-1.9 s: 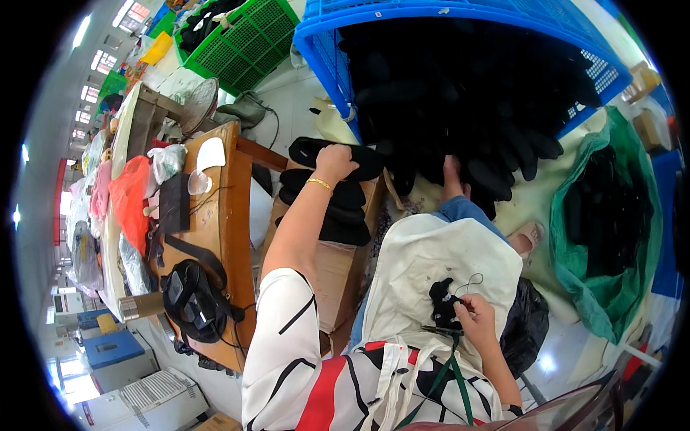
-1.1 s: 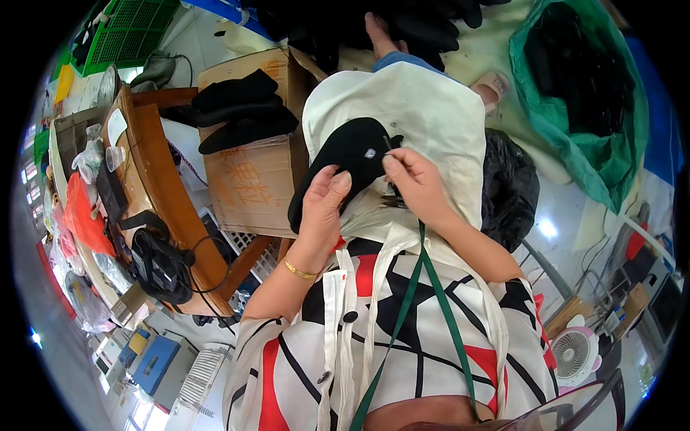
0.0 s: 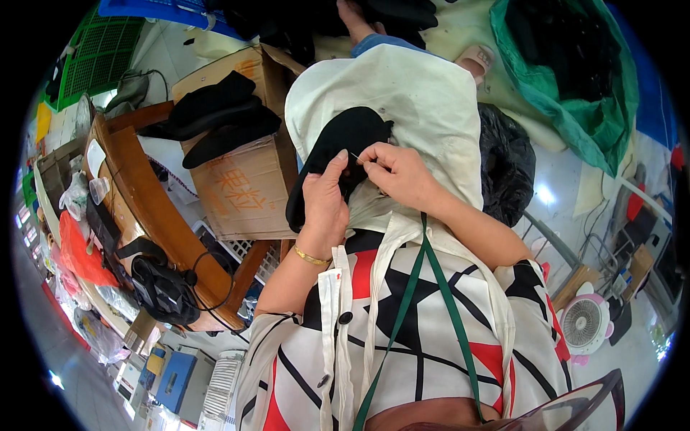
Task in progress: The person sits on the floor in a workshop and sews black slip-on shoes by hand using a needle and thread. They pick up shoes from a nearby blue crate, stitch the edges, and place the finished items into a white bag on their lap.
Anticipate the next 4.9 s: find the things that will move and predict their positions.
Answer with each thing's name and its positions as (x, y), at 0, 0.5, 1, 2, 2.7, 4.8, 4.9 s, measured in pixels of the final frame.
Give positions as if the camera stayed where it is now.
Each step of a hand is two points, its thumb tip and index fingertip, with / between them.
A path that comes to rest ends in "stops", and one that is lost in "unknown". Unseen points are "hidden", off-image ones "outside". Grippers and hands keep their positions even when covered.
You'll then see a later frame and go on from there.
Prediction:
black slip-on shoe: (335, 154) (337, 155) (334, 156) (332, 154) (398, 146) (390, 137) (390, 137)
sewing needle with black thread: (356, 157) (358, 160) (357, 160) (389, 142) (488, 132) (414, 180) (413, 179)
left hand: (344, 154)/(342, 156) (346, 157)/(345, 155) (342, 154)/(345, 164) (371, 158)/(372, 156) (408, 169)/(393, 165) (409, 180)/(407, 175) (410, 180)/(407, 176)
right hand: (370, 168)/(367, 166) (365, 164)/(366, 165) (366, 166)/(368, 161) (390, 125)/(391, 135) (498, 125)/(496, 123) (418, 182)/(415, 187) (417, 182)/(416, 187)

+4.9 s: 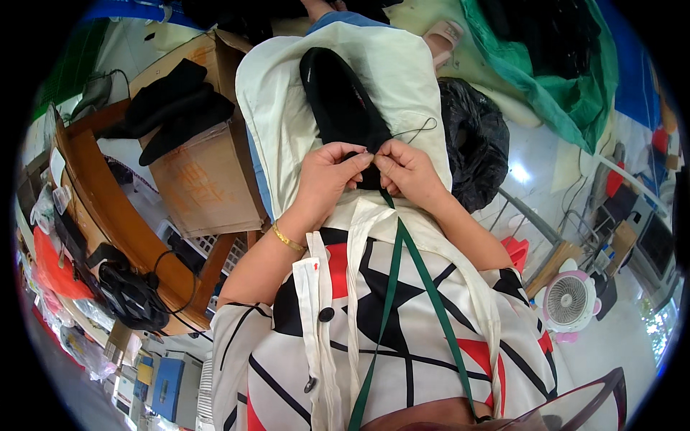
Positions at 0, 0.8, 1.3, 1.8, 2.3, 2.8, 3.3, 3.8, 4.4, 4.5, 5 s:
black slip-on shoe: (344, 112) (345, 112) (344, 115) (336, 121) (333, 119) (337, 124) (335, 123) (334, 123) (331, 120) stops
sewing needle with black thread: (373, 156) (360, 148) (356, 140) (348, 140) (358, 150) (522, 137) (345, 160) (344, 163) (333, 161) (332, 161) (321, 142)
small black bow with silver bead: hidden (370, 148) (366, 149) (354, 154) (345, 167) (340, 176) hidden hidden hidden hidden (335, 171)
left hand: (368, 156)/(366, 153) (362, 160)/(362, 153) (356, 155)/(354, 149) (341, 162)/(341, 154) (343, 176)/(345, 163) (330, 184)/(342, 170) (328, 185)/(339, 175) (328, 184)/(339, 173) (327, 186)/(336, 173) (326, 186)/(336, 173) (323, 182)/(331, 172)
right hand: (377, 159)/(376, 164) (373, 139)/(369, 130) (371, 138)/(364, 129) (359, 143)/(355, 134) (371, 137)/(375, 146) (559, 116)/(554, 113) (357, 164)/(354, 159) (363, 167)/(355, 161) (341, 160)/(341, 155) (340, 161)/(341, 155) (323, 138)/(328, 141)

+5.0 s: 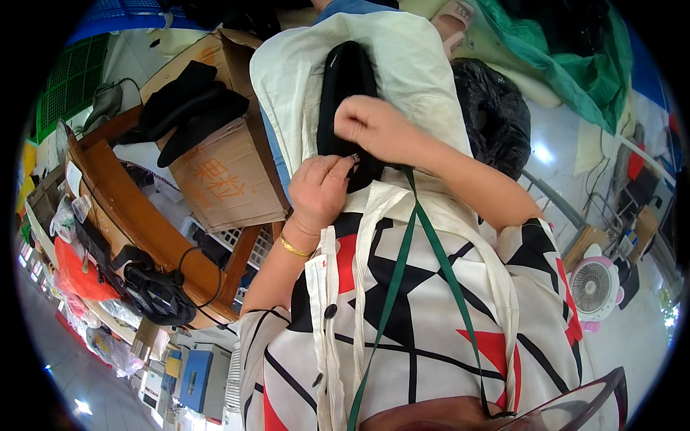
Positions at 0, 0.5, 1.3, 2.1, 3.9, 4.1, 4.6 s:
sewing needle with black thread: (339, 130) (433, 33) (365, 155) (358, 156) (364, 143) (364, 144) (350, 136)
left hand: (344, 170)/(351, 160) (348, 168)/(354, 157) (344, 164)/(346, 155) (343, 168)/(345, 157) (355, 157)/(350, 150) (355, 160)/(351, 152) (356, 165)/(358, 154)
right hand: (340, 127)/(346, 130) (464, 21)/(453, 20) (381, 161)/(373, 154) (371, 164)/(374, 157) (372, 149)/(373, 141) (370, 147)/(375, 145) (355, 142)/(359, 139)

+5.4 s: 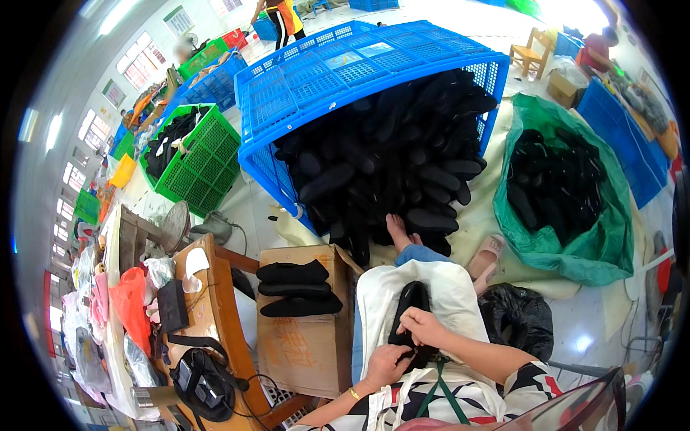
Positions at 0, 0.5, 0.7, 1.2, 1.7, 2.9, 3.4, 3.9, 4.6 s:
sewing needle with black thread: (401, 328) (458, 269) (476, 262) (440, 312) (417, 340) (414, 341) (414, 338) stops
left hand: (409, 358)/(411, 350) (412, 354)/(410, 349) (414, 351)/(411, 346) (418, 349)/(411, 345) (415, 347)/(409, 344) (410, 340)/(403, 338) stops
right hand: (403, 318)/(404, 324) (467, 257)/(467, 266) (488, 249)/(484, 258) (442, 315)/(441, 311) (420, 341)/(422, 336) (414, 353)/(419, 339) (416, 344)/(423, 339) (414, 346)/(421, 338) (417, 339)/(425, 338)

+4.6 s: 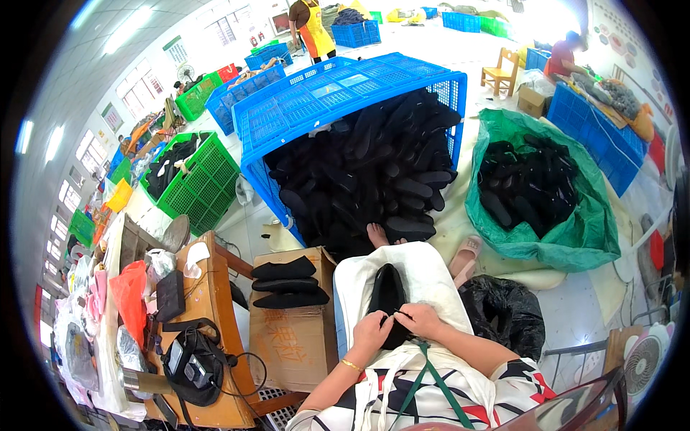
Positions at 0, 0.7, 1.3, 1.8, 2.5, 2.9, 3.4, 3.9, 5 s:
sewing needle with black thread: (394, 314) (393, 314) (394, 315) (393, 315) (395, 316) (394, 314) (402, 314) (393, 302) (391, 292)
right hand: (398, 316)/(406, 317) (397, 318)/(405, 317) (397, 318)/(406, 318) (397, 318)/(405, 317) (398, 318)/(403, 316) (398, 314)/(403, 314) (404, 325)/(405, 321) (404, 316)/(400, 312) (390, 288)/(396, 299)

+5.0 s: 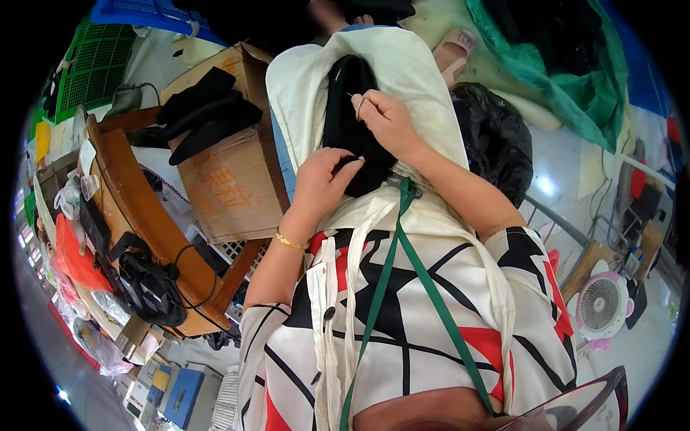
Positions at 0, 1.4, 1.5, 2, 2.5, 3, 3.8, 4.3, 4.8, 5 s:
black slip-on shoe: (351, 125) (303, 150) (305, 152) (321, 154) (314, 150) (307, 149) (322, 140) (304, 141) (314, 135) (318, 139)
sewing needle with black thread: (358, 106) (292, 104) (289, 103) (289, 107) (306, 132) (296, 142) (302, 149) (305, 198) (313, 130) (314, 119)
small black bow with silver bead: (360, 159) (274, 126) (272, 129) (274, 127) (275, 125) (277, 123) hidden hidden hidden hidden
left hand: (359, 165)/(348, 161) (250, 99)/(244, 106) (261, 118)/(251, 135) (275, 95)/(268, 112) (279, 102)/(272, 126) (296, 121)/(272, 121) (295, 99)/(294, 107) (292, 114)/(266, 120) (276, 123)/(276, 132) (277, 128)/(279, 135)
right hand: (356, 100)/(365, 117) (293, 91)/(294, 110) (290, 92)/(291, 111) (293, 95)/(291, 117) (318, 107)/(320, 127) (309, 139)/(311, 155) (314, 146)/(316, 156) (322, 203)/(324, 200) (328, 155)/(327, 149) (319, 118)/(310, 117)

